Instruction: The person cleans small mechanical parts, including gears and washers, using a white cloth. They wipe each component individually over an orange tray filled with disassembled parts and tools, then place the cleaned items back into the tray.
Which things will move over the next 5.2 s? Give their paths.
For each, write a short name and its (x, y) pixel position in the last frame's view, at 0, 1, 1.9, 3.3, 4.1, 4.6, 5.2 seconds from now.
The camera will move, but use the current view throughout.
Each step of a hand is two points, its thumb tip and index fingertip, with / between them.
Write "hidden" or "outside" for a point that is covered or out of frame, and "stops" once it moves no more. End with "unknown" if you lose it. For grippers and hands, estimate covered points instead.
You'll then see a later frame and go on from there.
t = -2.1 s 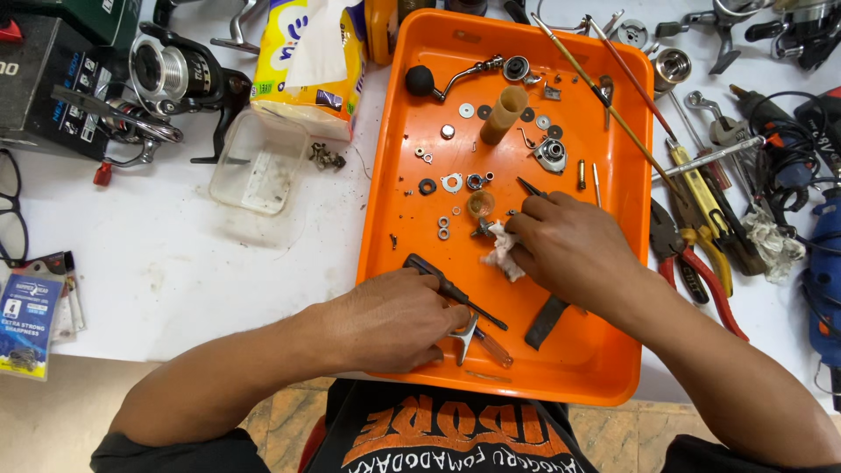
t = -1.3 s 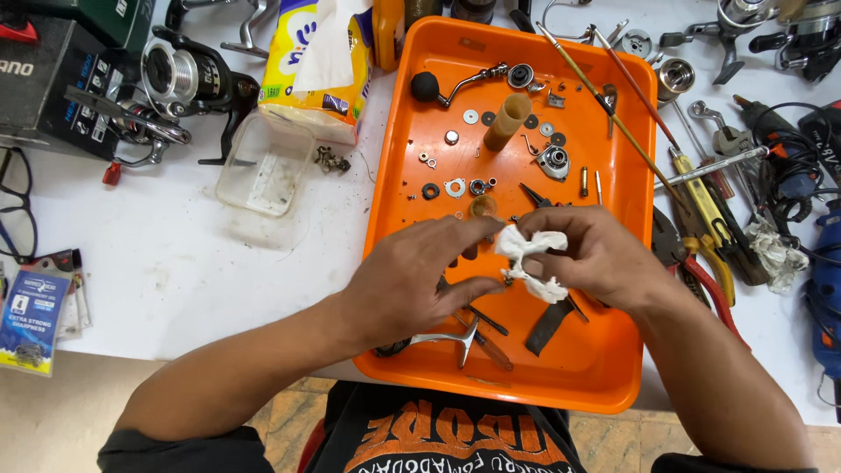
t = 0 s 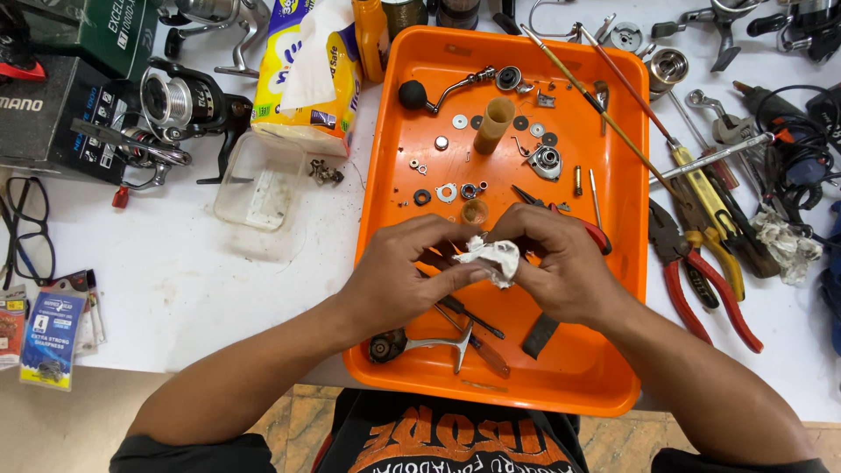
crumpled white cleaning tissue: (491, 259) (477, 262) (477, 257) (475, 249) stops
left hand: (483, 269)/(480, 230) (464, 249)/(468, 249) (467, 250)/(464, 249) (467, 250)/(471, 231) (471, 248)/(471, 224) (471, 258)/(469, 227) (463, 259)/(470, 234)
right hand: (483, 251)/(483, 251) (487, 264)/(490, 242) (483, 262)/(489, 245) (491, 248)/(489, 239) (489, 248)/(487, 225) (491, 250)/(494, 218) (481, 257)/(479, 232)

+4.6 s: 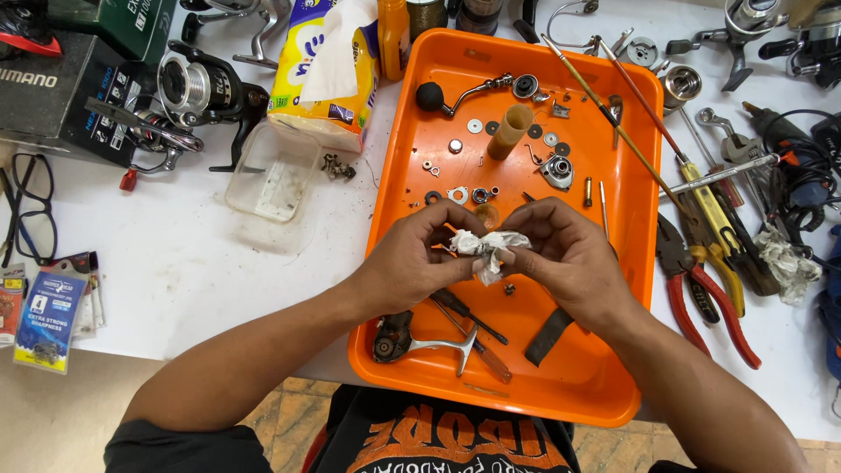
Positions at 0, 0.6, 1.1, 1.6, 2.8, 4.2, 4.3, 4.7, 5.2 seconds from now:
left hand: (484, 260)/(484, 229) (477, 260)/(486, 235) (479, 256)/(491, 218) (483, 252)/(493, 230) (486, 261)/(494, 227) (486, 260)/(494, 244) (484, 256)/(492, 244) (482, 252)/(492, 252) (478, 268)/(481, 282)
right hand: (504, 253)/(508, 221) (494, 259)/(492, 235) (499, 253)/(495, 248) (500, 253)/(496, 236) (500, 248)/(501, 262) (501, 251)/(485, 252) (497, 247)/(481, 253) (499, 252)/(488, 260) (515, 257)/(501, 255)

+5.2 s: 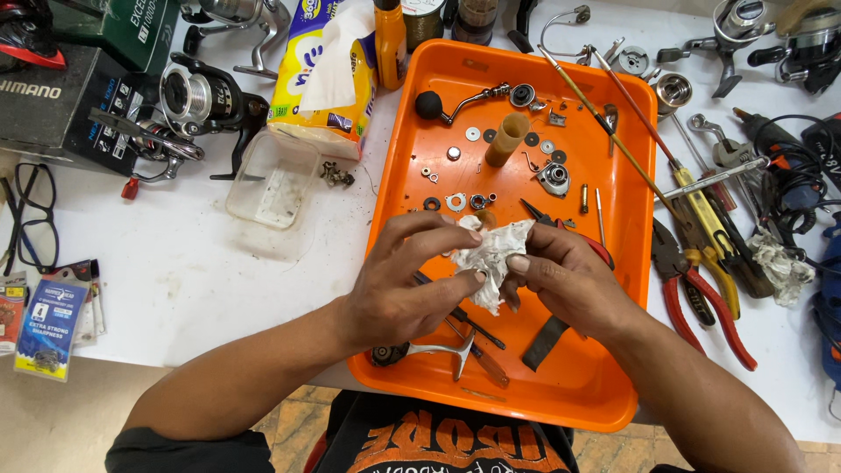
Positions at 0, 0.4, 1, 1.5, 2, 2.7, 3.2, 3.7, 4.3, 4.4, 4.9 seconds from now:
crumpled white cleaning tissue: (493, 259) (502, 262) (517, 261) (502, 269) (487, 290) (517, 268) (506, 276) (515, 260) (502, 262) (511, 253) (502, 263)
left hand: (474, 272)/(476, 285) (477, 278)/(478, 286) (457, 261)/(453, 254) (461, 263)/(459, 250) (486, 265)/(490, 260) (491, 281)/(515, 242) (482, 291)/(517, 236) (489, 297)/(518, 233) (493, 300)/(516, 233) (486, 303)/(512, 228) (489, 295)/(517, 234)
right hand: (510, 261)/(496, 260) (511, 275)/(503, 266) (523, 282)/(515, 258) (513, 265)/(518, 253) (492, 267)/(482, 257) (525, 246)/(517, 236) (511, 258)/(506, 248) (524, 241)/(522, 233) (512, 250)/(519, 252) (522, 245)/(527, 234) (516, 250)/(518, 246)

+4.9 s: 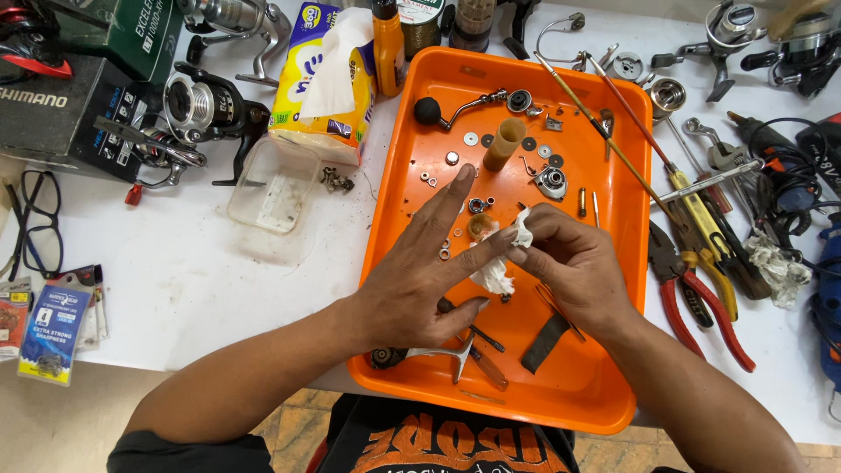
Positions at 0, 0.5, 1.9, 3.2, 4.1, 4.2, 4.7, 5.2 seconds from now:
crumpled white cleaning tissue: (499, 265) (506, 258) (496, 252) (486, 275) (495, 303) (507, 302) (510, 295) (504, 282)
left hand: (486, 297)/(512, 236) (485, 299)/(512, 237) (485, 274)/(493, 244) (478, 276)/(490, 252) (486, 273)/(490, 260) (486, 269)/(490, 255) (484, 267)/(486, 260) (475, 261)/(475, 255)
right hand: (512, 252)/(514, 248) (519, 242)/(519, 240) (500, 254)/(495, 259) (502, 253)/(487, 259) (483, 284)/(474, 273) (487, 269)/(476, 270) (493, 266)/(486, 274) (493, 262)/(481, 252)

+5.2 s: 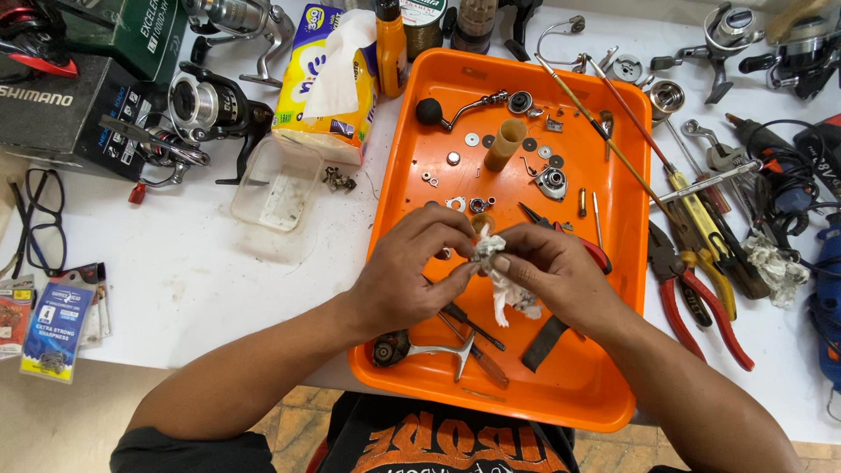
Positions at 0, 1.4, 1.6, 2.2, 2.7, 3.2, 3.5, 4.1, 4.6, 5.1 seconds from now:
crumpled white cleaning tissue: (506, 279) (563, 375) stops
small metal bearing: (482, 261) (480, 257) (474, 255) (441, 239) (444, 243) (442, 241) (443, 242) (445, 245) (444, 241) (455, 239)
left hand: (477, 259)/(477, 253) (475, 262)/(477, 211) (473, 256)/(477, 208) (448, 251)/(457, 199) (443, 252)/(452, 198) (445, 259)/(456, 204) (444, 260)/(457, 203) (449, 260)/(461, 203) (445, 256)/(456, 200) (453, 248)/(453, 185)
right hand: (495, 260)/(482, 251) (485, 263)/(475, 249) (478, 259)/(469, 240) (473, 292)/(452, 235) (497, 281)/(474, 229) (488, 290)/(469, 236) (496, 291)/(470, 244) (492, 300)/(466, 242) (488, 315)/(469, 238) (482, 281)/(470, 241)

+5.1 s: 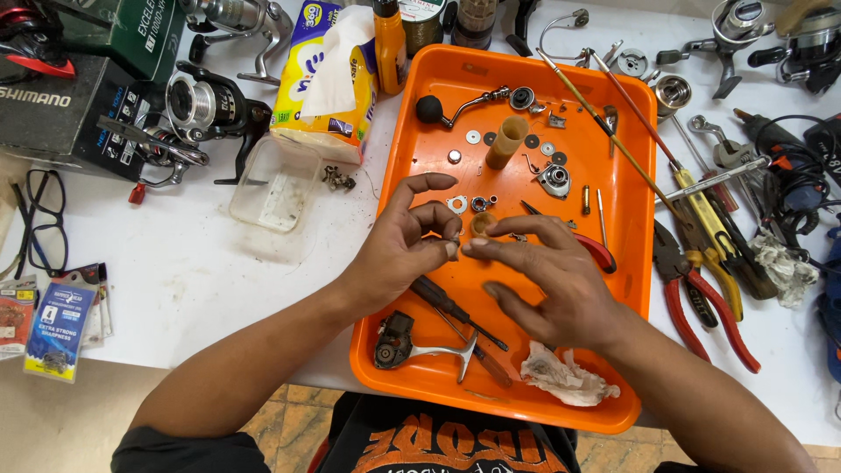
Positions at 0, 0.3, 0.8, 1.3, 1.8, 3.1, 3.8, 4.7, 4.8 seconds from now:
small metal bearing: (456, 240) (477, 255) (477, 258) hidden hidden hidden hidden hidden hidden
black screwdriver: (457, 311) (457, 311) (457, 311) (457, 311) (476, 347) (546, 280) hidden (535, 210) (497, 234)
orange-handled screwdriver: (477, 351) (477, 351) (477, 351) (477, 351) (477, 351) (581, 307) (817, 264) (575, 315) (546, 322)
left hand: (454, 249)/(454, 185) (473, 261)/(468, 198) (475, 262)/(468, 206) (445, 326)/(460, 305) (448, 335)/(450, 316) (548, 277)/(540, 261) (756, 244)/(771, 232) (510, 214)/(495, 181) (477, 237)/(476, 199)
right hand: (483, 283)/(471, 243) (491, 259)/(477, 249) (479, 264)/(473, 251) (557, 219)/(543, 208) (512, 347)/(520, 340) (584, 332)/(588, 326) (812, 287)/(818, 295) (621, 340)/(620, 325) (556, 344)/(569, 326)

